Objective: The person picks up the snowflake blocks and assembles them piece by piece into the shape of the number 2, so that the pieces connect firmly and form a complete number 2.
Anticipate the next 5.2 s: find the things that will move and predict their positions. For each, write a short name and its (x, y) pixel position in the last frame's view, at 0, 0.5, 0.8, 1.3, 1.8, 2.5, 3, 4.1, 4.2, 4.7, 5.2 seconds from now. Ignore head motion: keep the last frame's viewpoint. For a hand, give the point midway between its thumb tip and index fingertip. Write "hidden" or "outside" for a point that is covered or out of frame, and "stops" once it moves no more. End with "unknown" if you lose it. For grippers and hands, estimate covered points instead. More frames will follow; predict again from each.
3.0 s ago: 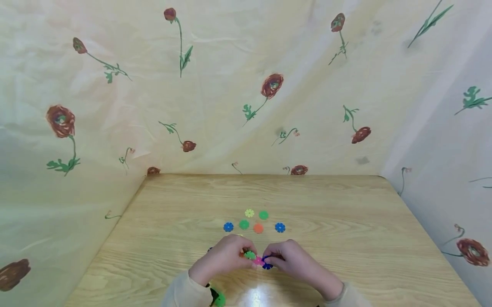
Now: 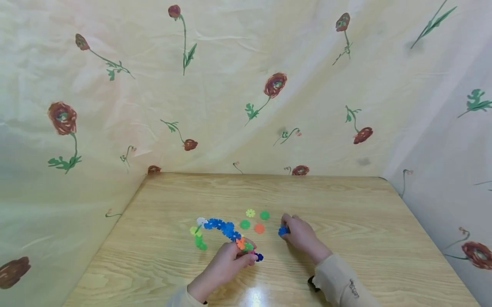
blue snowflake block: (283, 230) (278, 236) (275, 241) (268, 248) (265, 251) (266, 249) (263, 250) (259, 248) stops
orange snowflake block: (260, 229) (260, 229) (260, 229) (260, 229) (260, 229) (260, 229) (260, 229) (260, 229) (260, 229) (260, 228) (264, 237)
right hand: (290, 232) (285, 238) (280, 240) (273, 247) (268, 251) (271, 248) (266, 249) (268, 239) (270, 235) (267, 227) (272, 239)

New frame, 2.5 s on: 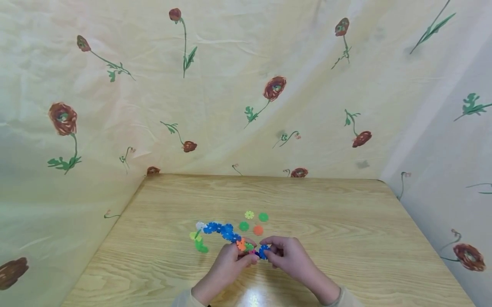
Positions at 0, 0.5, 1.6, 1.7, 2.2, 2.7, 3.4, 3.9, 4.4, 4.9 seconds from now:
orange snowflake block: (258, 230) (258, 230) (258, 230) (258, 230) (258, 230) (263, 239) (272, 247) (270, 245) (267, 244) (265, 245)
right hand: (269, 250) (265, 251) (266, 241) (268, 236) (265, 229) (271, 240) (278, 247) (277, 247) (274, 243) (276, 246)

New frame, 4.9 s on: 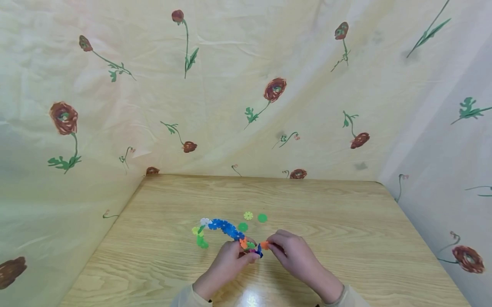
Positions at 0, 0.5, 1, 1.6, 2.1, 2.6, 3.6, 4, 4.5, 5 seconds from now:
orange snowflake block: (264, 245) (263, 246) (260, 247) (260, 242) stops
green snowflake block: (262, 218) (262, 218) (262, 218) (262, 218) (262, 219) (262, 218) (270, 228) (273, 230) (269, 232) (266, 236)
right hand: (275, 246) (271, 243) (269, 246) (267, 233) (271, 220) (270, 217) (277, 231) (278, 230) (274, 231) (272, 233)

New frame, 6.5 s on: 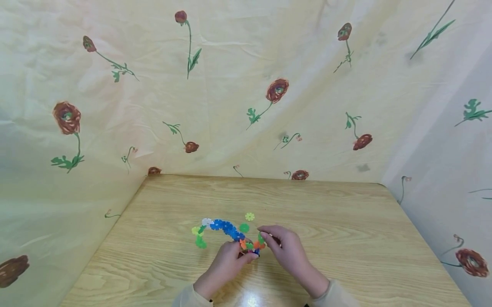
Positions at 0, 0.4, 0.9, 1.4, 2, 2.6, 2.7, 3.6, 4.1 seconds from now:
multicolored snowflake block chain: (236, 235) (235, 235) (236, 235) (231, 234) (226, 235) stops
green snowflake block: (244, 228) (244, 228) (244, 228) (244, 228) (244, 228) (245, 230) (247, 232) (269, 241) (275, 235)
right hand: (267, 232) (265, 234) (267, 236) (268, 229) (261, 227) (253, 232) (255, 233) (273, 247) (282, 236)

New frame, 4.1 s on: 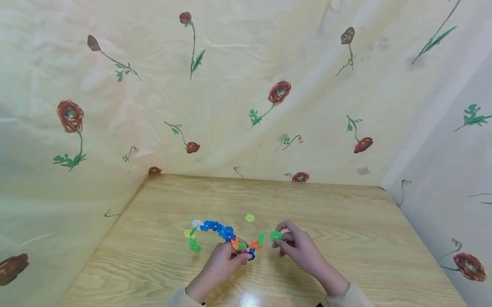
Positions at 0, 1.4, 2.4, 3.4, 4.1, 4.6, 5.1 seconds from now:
right hand: (283, 237) (280, 234) (277, 234) (273, 237) (273, 238) (274, 236) (277, 227)

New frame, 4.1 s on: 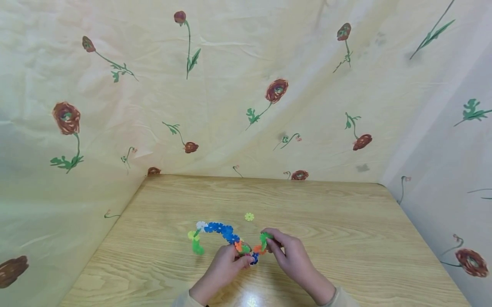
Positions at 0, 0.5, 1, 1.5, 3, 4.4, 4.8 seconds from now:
multicolored snowflake block chain: (231, 237) (228, 237) (224, 238) stops
yellow snowflake block: hidden (240, 242) (240, 242) (240, 242) (262, 248) (277, 236) (276, 239)
right hand: (271, 237) (272, 235) (276, 226) (260, 236) (270, 245) (283, 232) (283, 235)

